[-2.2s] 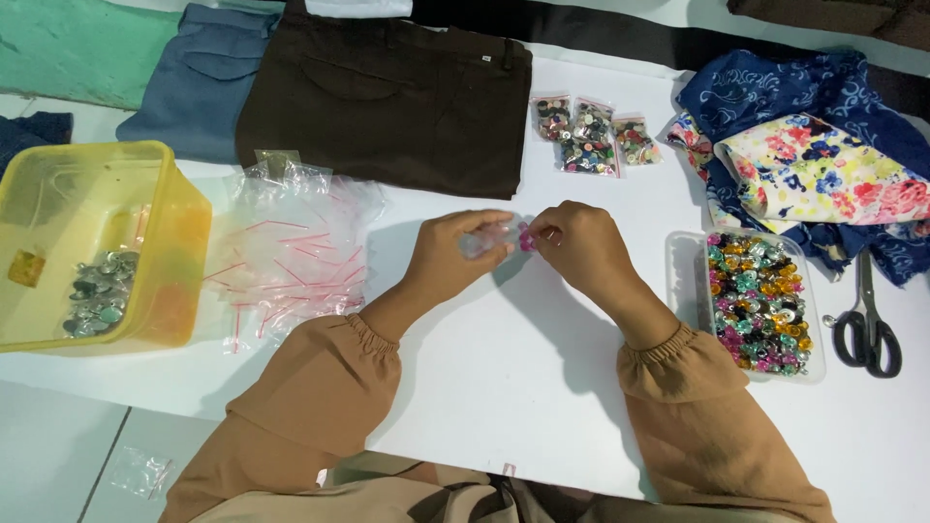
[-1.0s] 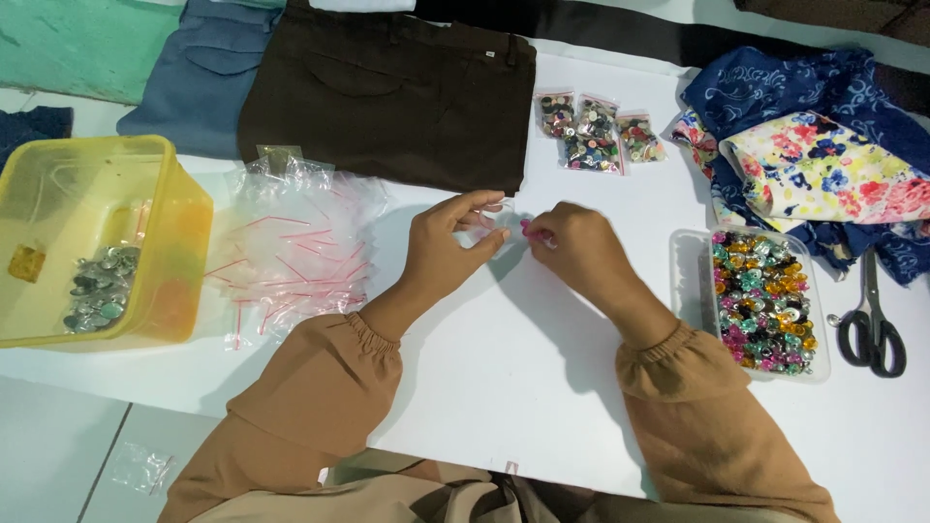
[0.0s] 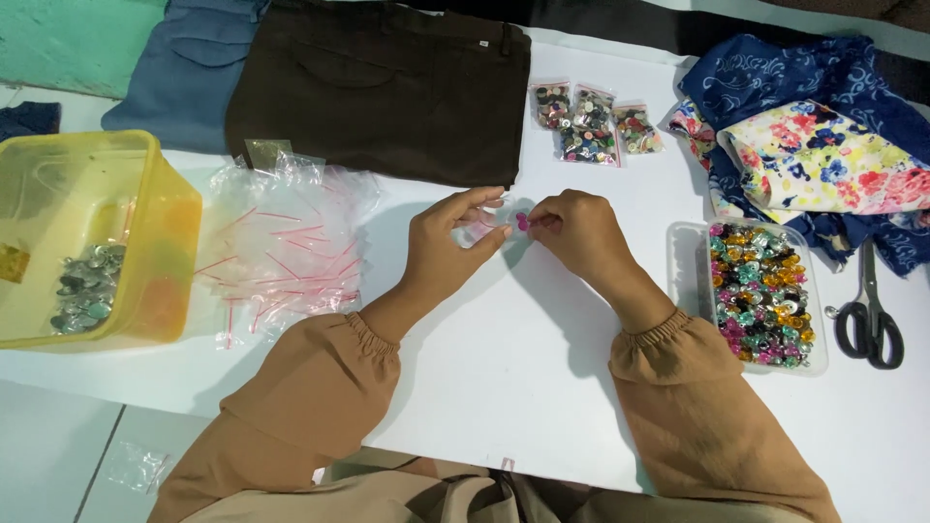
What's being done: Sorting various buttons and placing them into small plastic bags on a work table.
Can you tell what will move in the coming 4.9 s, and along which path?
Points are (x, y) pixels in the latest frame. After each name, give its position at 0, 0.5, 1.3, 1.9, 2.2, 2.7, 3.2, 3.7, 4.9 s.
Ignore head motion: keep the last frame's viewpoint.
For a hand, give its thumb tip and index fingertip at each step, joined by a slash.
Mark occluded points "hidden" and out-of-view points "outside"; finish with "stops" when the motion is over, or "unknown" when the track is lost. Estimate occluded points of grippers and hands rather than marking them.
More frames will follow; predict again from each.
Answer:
small clear zip bag: (481, 224) (480, 220) (485, 227) (481, 213) (478, 217) (477, 221) (480, 226) (503, 236) (83, 261)
left hand: (506, 232)/(501, 193) (509, 228)/(502, 188) (511, 232)/(499, 190) (501, 219)/(491, 180) (504, 225)/(493, 185) (509, 232)/(498, 188) (514, 232)/(499, 191) (509, 244)/(503, 218) (129, 279)/(109, 252)
right hand: (539, 227)/(534, 216) (545, 212)/(538, 198) (502, 217)/(496, 194) (525, 221)/(517, 191) (526, 217)/(518, 192) (532, 204)/(525, 197) (501, 205)/(500, 189) (513, 214)/(511, 185) (125, 221)/(111, 175)

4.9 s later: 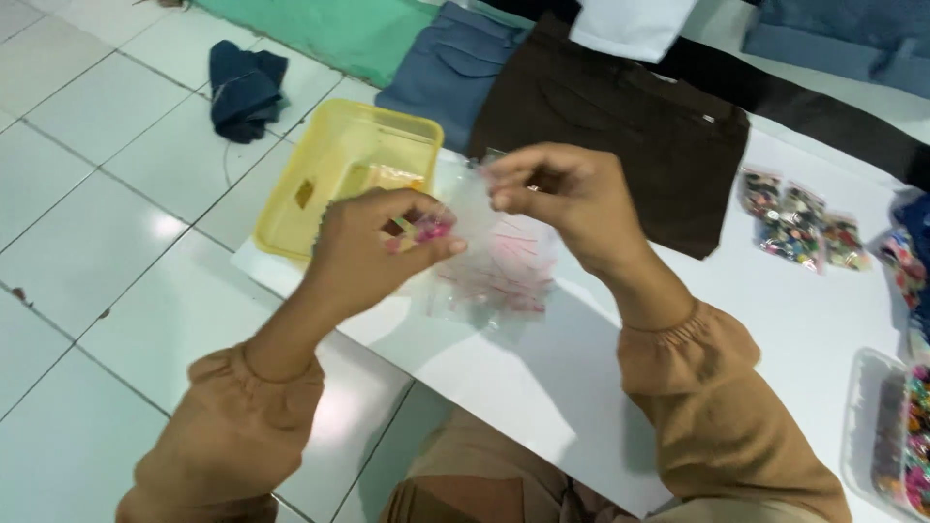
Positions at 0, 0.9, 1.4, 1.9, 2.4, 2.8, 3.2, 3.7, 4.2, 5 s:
small clear zip bag: (440, 222) (373, 258) (376, 267) (396, 251) hidden hidden hidden hidden hidden hidden
left hand: (456, 246)/(448, 219) (328, 249)/(329, 251) (338, 246)/(332, 248) (555, 242)/(568, 224) (903, 373)/outside outside (922, 482)/outside (918, 468)/(912, 472) (924, 473)/(916, 470) (787, 355)/(804, 351)
right hand: (487, 202)/(491, 164) (372, 261)/(355, 238) (380, 251)/(377, 252) (560, 265)/(559, 257) outside outside outside outside outside (832, 419)/(838, 402)

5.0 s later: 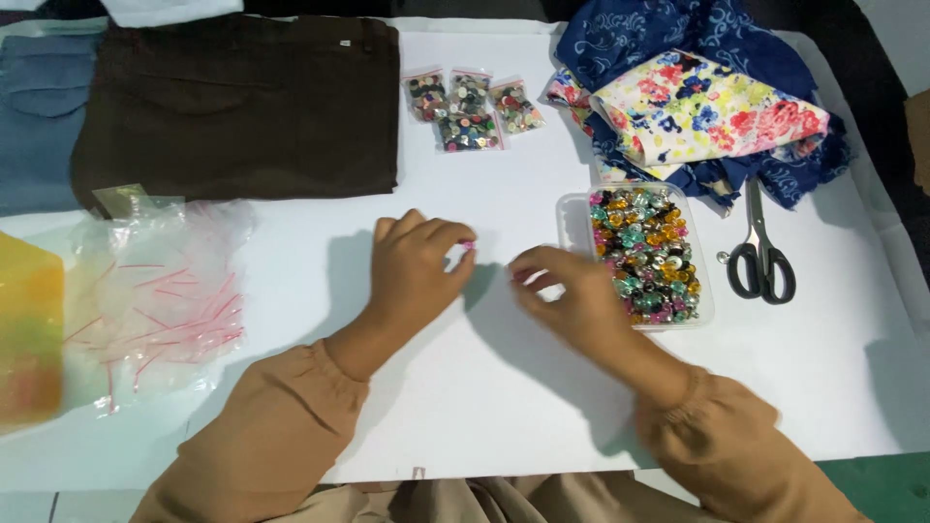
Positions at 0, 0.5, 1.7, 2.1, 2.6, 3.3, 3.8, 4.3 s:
pink button: (469, 245) (401, 227) stops
pink button: hidden hidden hidden hidden hidden (471, 265) (421, 231) (423, 231)
left hand: (466, 252)/(470, 243) (401, 232)/(401, 214) (555, 297)/(577, 274) (610, 303)/(606, 288) (609, 301)/(606, 295) (433, 247)/(423, 247) (399, 236)/(396, 235) (496, 273)/(502, 255)
right hand: (520, 290)/(511, 274) (422, 231)/(417, 222) (586, 277)/(588, 260) (634, 311)/(639, 302) (628, 313)/(635, 302) (466, 269)/(471, 262) (428, 235)/(427, 229) (546, 257)/(542, 236)

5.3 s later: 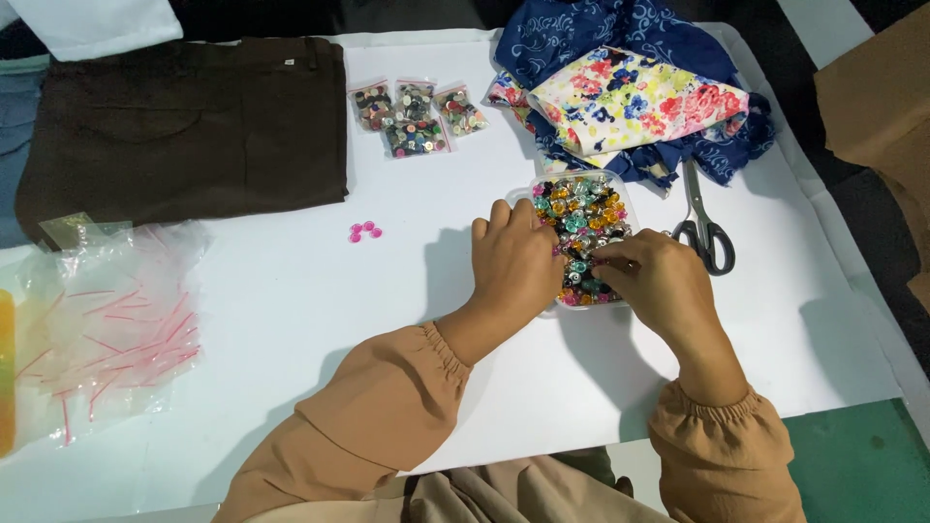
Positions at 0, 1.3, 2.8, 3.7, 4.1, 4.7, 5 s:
pink button: hidden (572, 242) (377, 242) stops
left hand: (554, 258)/(548, 250) (532, 252)/(525, 239) (352, 251)/(340, 242) (553, 246)/(557, 243) (556, 251)/(555, 243) (565, 247)/(559, 240) (555, 262)/(548, 255)
right hand: (608, 270)/(597, 253) (561, 252)/(573, 236) (401, 246)/(389, 222) (637, 284)/(631, 273) (626, 287)/(621, 273) (629, 270)/(624, 254) (606, 267)/(598, 250)

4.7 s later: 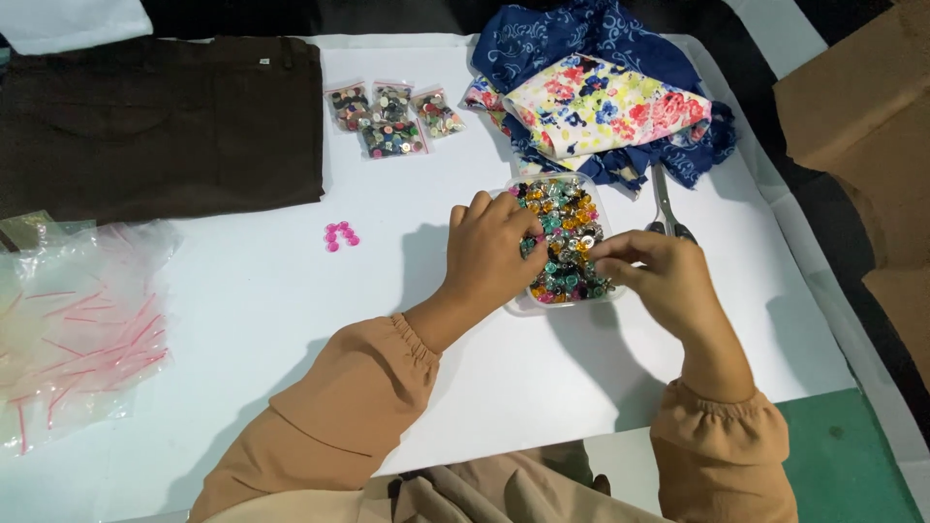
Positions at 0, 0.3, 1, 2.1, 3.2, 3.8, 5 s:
small clear zip bag: hidden hidden hidden hidden hidden (214, 242) (282, 258)
pink button: hidden (529, 252) (344, 266) (332, 264) stops
pink button: hidden (571, 260) (354, 241) (340, 260) (340, 260) (340, 260) hidden
left hand: (538, 245)/(533, 238) (528, 259)/(522, 252) (341, 273)/(333, 266) (114, 332)/(76, 308) (15, 332)/outside (219, 244)/(212, 241) (289, 254)/(275, 250)
right hand: (599, 266)/(594, 251) (576, 263)/(569, 247) (368, 254)/(365, 241) (187, 314)/(151, 302) (82, 288)/(26, 267) (239, 238)/(187, 174) (280, 256)/(290, 253)

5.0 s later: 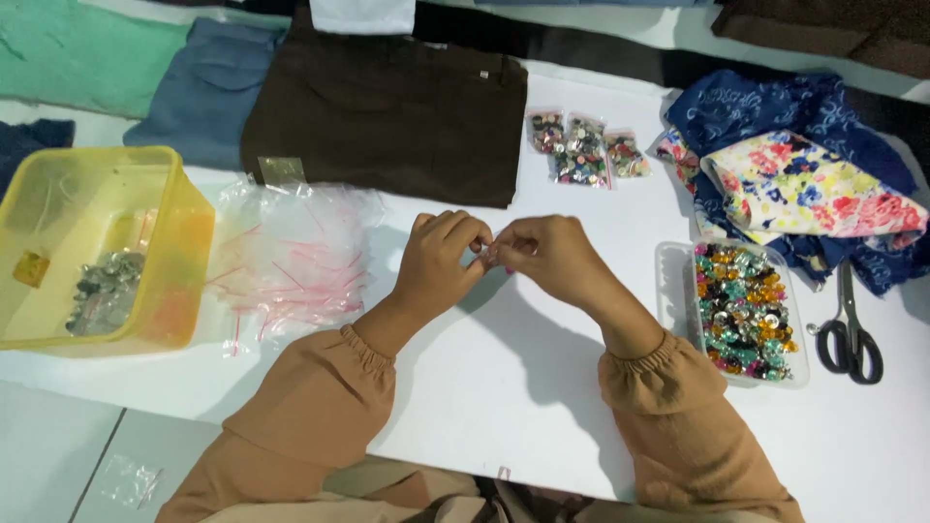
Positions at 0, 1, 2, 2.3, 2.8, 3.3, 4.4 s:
small clear zip bag: (488, 254) (484, 240) (474, 238) (478, 243) (469, 236) stops
pink button: hidden (528, 267) (518, 230) (497, 231) hidden hidden hidden
left hand: (489, 251)/(487, 246) (501, 262)/(487, 205) (502, 257)/(479, 200) (515, 265)/(492, 206) (510, 256)/(480, 205) stops
right hand: (493, 252)/(495, 251) (533, 261)/(530, 255) (526, 241)/(521, 222) (502, 242)/(496, 218) (533, 253)/(535, 226) (539, 251)/(535, 222) (529, 225)/(513, 208)

